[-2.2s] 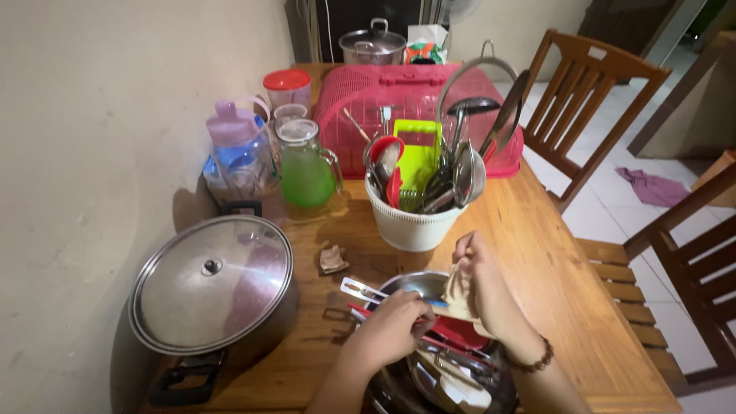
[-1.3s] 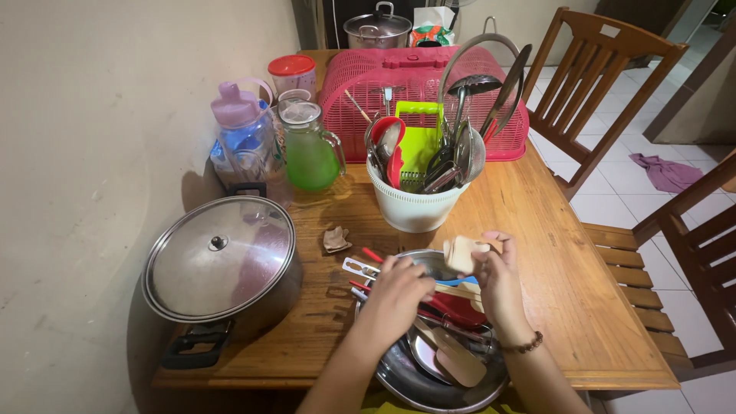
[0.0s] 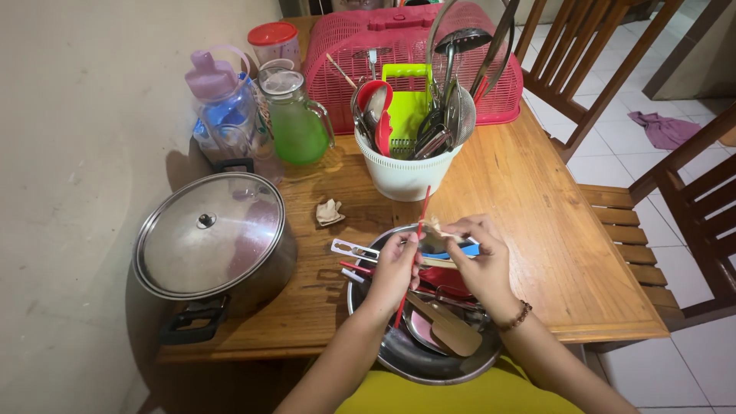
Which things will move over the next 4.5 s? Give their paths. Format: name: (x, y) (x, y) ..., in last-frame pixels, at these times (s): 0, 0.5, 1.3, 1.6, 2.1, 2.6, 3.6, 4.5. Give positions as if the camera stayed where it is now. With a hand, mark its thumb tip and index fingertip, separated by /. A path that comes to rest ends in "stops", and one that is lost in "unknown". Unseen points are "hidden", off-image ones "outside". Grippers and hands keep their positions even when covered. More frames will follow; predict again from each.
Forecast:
red chopstick: (413, 258) (422, 265) (424, 273) (415, 274) (417, 279) (410, 282) (415, 278) (417, 281)
beige folded tissue: (434, 233) (433, 235) (451, 229) (424, 252) (440, 237) (436, 232) (439, 231) (443, 229)
left hand: (415, 234)/(423, 237) (429, 253)/(429, 247) (433, 271)/(434, 260) (426, 270)/(427, 263) (428, 273)/(429, 263) (422, 269)/(422, 263) (425, 271)/(426, 262) (429, 268)/(429, 257)
right hand: (442, 240)/(443, 229) (432, 257)/(423, 244) (450, 242)/(448, 234) (431, 266)/(420, 258) (442, 256)/(431, 246) (444, 252)/(429, 239) (444, 252)/(433, 240) (447, 247)/(440, 234)

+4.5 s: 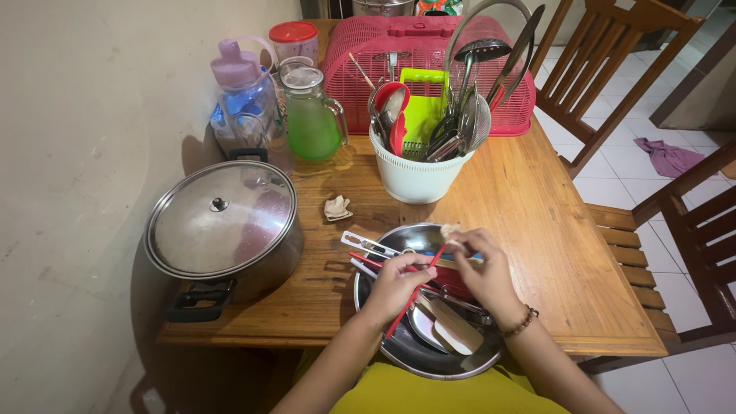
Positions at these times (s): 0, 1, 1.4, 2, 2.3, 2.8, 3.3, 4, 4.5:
beige folded tissue: (451, 233) (458, 237) (455, 239) (440, 247) (450, 242) (453, 238) (438, 248) (434, 244) (447, 233)
right hand: (454, 252)/(448, 238) (457, 248)/(454, 237) (451, 252)/(449, 241) (438, 260)/(433, 248) (450, 253)/(448, 241) (453, 252)/(450, 246) (438, 260)/(430, 253) (437, 260)/(426, 249) (452, 252)/(444, 239)

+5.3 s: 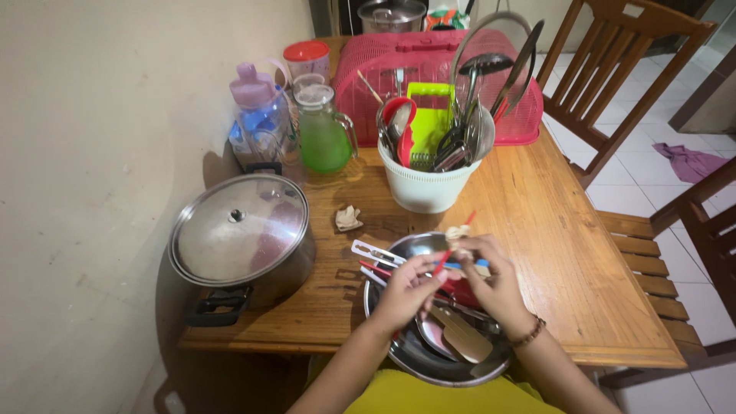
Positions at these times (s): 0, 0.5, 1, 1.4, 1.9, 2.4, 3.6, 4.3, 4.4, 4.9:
beige folded tissue: (457, 235) (451, 239) (471, 229) (460, 234) (479, 234) (512, 214) (448, 247) (474, 227) (476, 232) (456, 237)
left hand: (445, 273)/(444, 258) (442, 274)/(447, 256) (443, 274)/(447, 264) (440, 275)/(443, 263) (440, 277)/(444, 264) (439, 277)/(442, 266) (440, 275)/(442, 263) (440, 269)/(453, 265) (442, 272)/(453, 267) (436, 268)/(450, 273)
right hand: (461, 258)/(455, 245) (455, 265)/(445, 248) (469, 246)/(468, 237) (460, 254)/(455, 243) (479, 236)/(478, 231) (519, 217)/(520, 211) (448, 261)/(436, 254) (476, 246)/(468, 234) (473, 246)/(468, 240) (461, 258)/(452, 247)

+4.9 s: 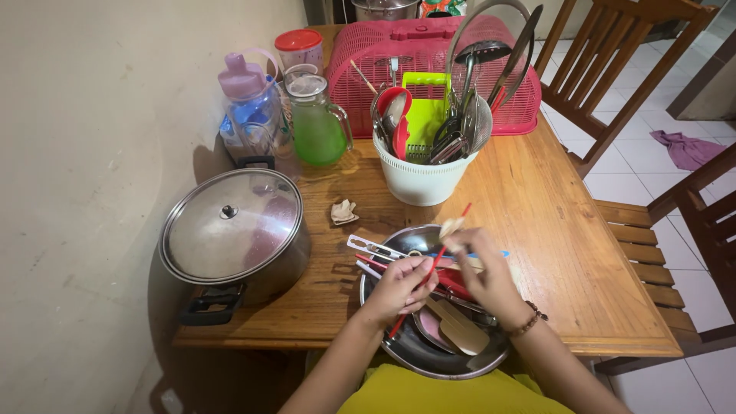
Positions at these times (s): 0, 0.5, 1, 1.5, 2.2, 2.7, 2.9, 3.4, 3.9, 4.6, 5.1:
red chopstick: (431, 270) (428, 269) (432, 263) (435, 260) (432, 270) (437, 272) (433, 270) (436, 273) (442, 256) (435, 266) (441, 266)
beige folded tissue: (451, 230) (445, 238) (467, 224) (482, 215) (455, 229) (465, 221) (447, 235) (463, 221) (464, 221) (453, 230) (462, 222)
left hand: (431, 262)/(445, 267) (430, 260)/(439, 272) (433, 267)/(442, 253) (427, 270)/(438, 257) (428, 265)/(439, 262) (437, 266)/(457, 269) (431, 265)/(449, 273) (435, 267)/(447, 281) (440, 273)/(439, 242) (437, 273)/(443, 263) (433, 265)/(440, 265)
right hand: (456, 251)/(446, 240) (449, 261)/(439, 249) (468, 246)/(459, 235) (482, 235)/(474, 221) (459, 251)/(445, 235) (470, 247)/(461, 237) (454, 255)/(441, 245) (470, 247)/(460, 235) (470, 243)/(460, 230) (457, 251)/(446, 239) (472, 245)/(461, 231)

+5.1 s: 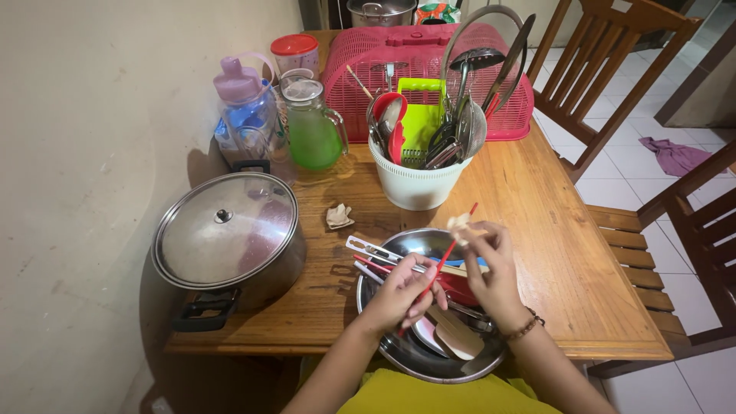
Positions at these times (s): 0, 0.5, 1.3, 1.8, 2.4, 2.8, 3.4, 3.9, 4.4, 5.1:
red chopstick: (438, 268) (421, 256) (420, 277) (418, 290) (418, 280) (422, 277) stops
beige folded tissue: (459, 224) (442, 255) (435, 243) (428, 252) (443, 235) (447, 231) (457, 228) (441, 239) (463, 225) (455, 231)
left hand: (431, 267)/(438, 267) (433, 265)/(438, 250) (423, 265)/(433, 256) (425, 282)/(424, 273) (431, 276)/(432, 263) (425, 273)/(430, 264) (432, 276)/(432, 267) (421, 267)/(436, 273) (430, 274)/(436, 262) (428, 279)/(430, 260)
right hand: (469, 247)/(458, 233) (445, 265)/(438, 259) (449, 254)/(441, 244) (438, 270)/(429, 266) (450, 257)/(444, 255) (453, 252)/(440, 238) (459, 242)/(457, 237) (441, 254)/(433, 245) (462, 239)/(456, 229) (452, 249)/(450, 242)

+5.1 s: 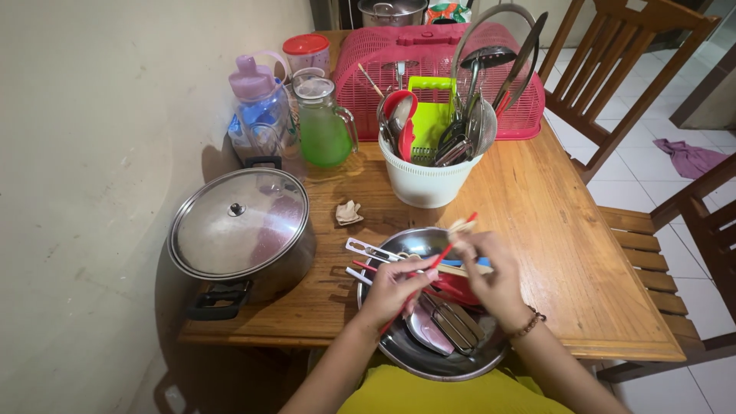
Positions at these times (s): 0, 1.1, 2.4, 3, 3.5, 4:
beige folded tissue: (461, 229) (463, 226) (472, 221) (460, 228) (448, 240) (468, 228)
right hand: (458, 246)/(456, 240) (465, 246)/(460, 237) (475, 240)/(469, 227) (460, 247)/(450, 235) (449, 260)/(439, 247) (466, 244)/(461, 238)

